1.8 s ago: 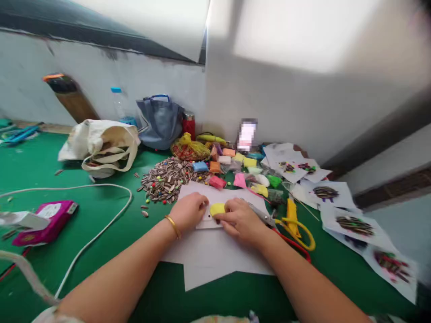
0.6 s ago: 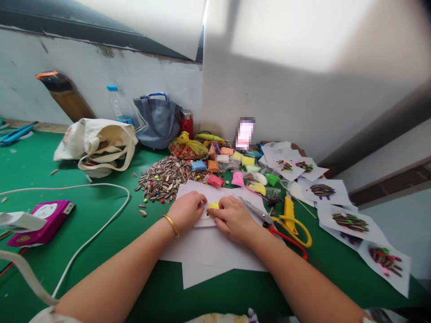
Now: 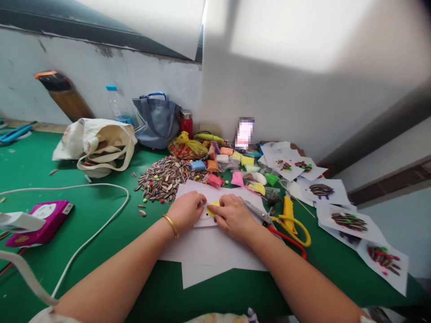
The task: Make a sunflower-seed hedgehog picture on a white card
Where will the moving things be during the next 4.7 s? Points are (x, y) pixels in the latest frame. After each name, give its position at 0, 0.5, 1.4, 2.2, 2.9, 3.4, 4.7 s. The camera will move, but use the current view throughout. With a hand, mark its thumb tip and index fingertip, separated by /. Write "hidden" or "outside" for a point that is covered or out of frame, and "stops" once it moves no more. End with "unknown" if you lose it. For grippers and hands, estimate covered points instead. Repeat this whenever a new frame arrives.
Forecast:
right hand: (216, 216)/(209, 209) (217, 214)/(209, 205) (220, 209)/(213, 203) (220, 221)/(213, 219) (218, 221)/(211, 217) (220, 221)/(212, 218) (230, 213)/(221, 198)

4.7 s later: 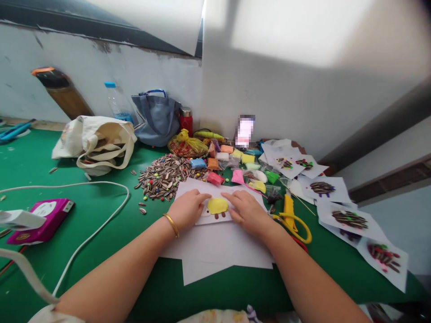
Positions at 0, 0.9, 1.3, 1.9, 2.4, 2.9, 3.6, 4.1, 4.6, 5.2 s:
white card with yellow clay hedgehog: (215, 208) (216, 207) (215, 188) (218, 199) (217, 205) (214, 208) (211, 213) (210, 212) (209, 217) (208, 212)
left hand: (202, 204)/(212, 197) (203, 200)/(201, 200) (202, 187)/(199, 189) (212, 197)/(212, 196) (216, 199)/(216, 198) (215, 199)/(212, 199) (216, 199)/(216, 196) (216, 198)/(216, 195) (217, 200)/(216, 198) (213, 196)/(212, 194)
right hand: (230, 210)/(221, 196) (235, 199)/(230, 184) (235, 185)/(233, 191) (227, 189)/(224, 189) (224, 195)/(221, 201) (218, 202)/(214, 202) (216, 205)/(212, 203) (219, 200)/(216, 206) (215, 204)/(213, 209) (213, 210)/(207, 205)

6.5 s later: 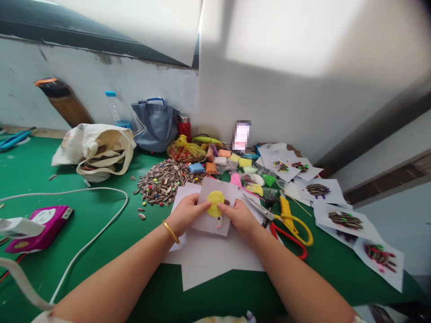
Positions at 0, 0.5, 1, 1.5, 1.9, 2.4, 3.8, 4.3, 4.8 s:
white card with yellow clay hedgehog: (215, 206) (214, 212) (213, 219) (213, 214) (211, 216) (211, 220) (212, 212) (214, 206) (217, 203)
left hand: (215, 203)/(214, 200) (215, 205)/(214, 198) (217, 205)/(218, 201) (217, 206)/(219, 203) (219, 211)/(217, 206) (216, 205)/(215, 202) stops

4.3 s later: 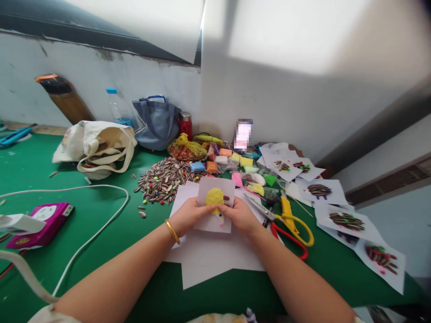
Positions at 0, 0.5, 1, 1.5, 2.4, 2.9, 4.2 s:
white card with yellow clay hedgehog: (214, 205) (217, 202) (217, 202) (216, 204) (211, 213) (208, 216) (211, 218)
left hand: (218, 206)/(220, 204) (218, 206)/(218, 201) (218, 204)/(217, 200) (214, 200)/(215, 197) (213, 199)/(215, 197) (215, 203)/(216, 200) (217, 205)/(216, 201)
right hand: (217, 205)/(213, 200) (220, 203)/(215, 198) (219, 203)/(215, 198) (217, 205)/(213, 199) (212, 214)/(209, 208) (211, 219)/(206, 214) (213, 208)/(209, 206)

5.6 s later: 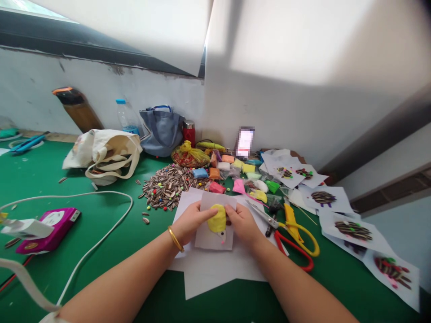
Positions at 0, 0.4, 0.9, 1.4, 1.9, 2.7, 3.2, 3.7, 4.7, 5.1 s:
right hand: (224, 206)/(222, 213) (225, 206)/(221, 212) (226, 205)/(222, 210) (224, 208)/(216, 206) (220, 216)/(214, 208) (220, 212)/(215, 205) (217, 219)/(212, 210) (219, 215)/(215, 207) (222, 210)/(218, 205) (223, 209)/(219, 205)

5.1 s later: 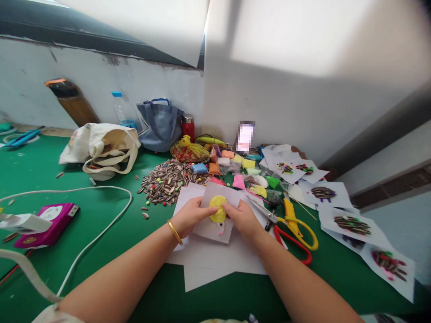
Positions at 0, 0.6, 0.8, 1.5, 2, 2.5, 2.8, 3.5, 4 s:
left hand: (222, 210)/(221, 204) (203, 199)/(205, 189) (208, 212)/(212, 200) (206, 229)/(214, 203) stops
right hand: (222, 203)/(218, 200) (228, 205)/(228, 189) (229, 209)/(222, 199) (221, 224)/(213, 216) (219, 226)/(211, 220) (219, 228)/(210, 223) (219, 229)/(209, 225) (218, 231)/(210, 229) (215, 230)/(207, 225)

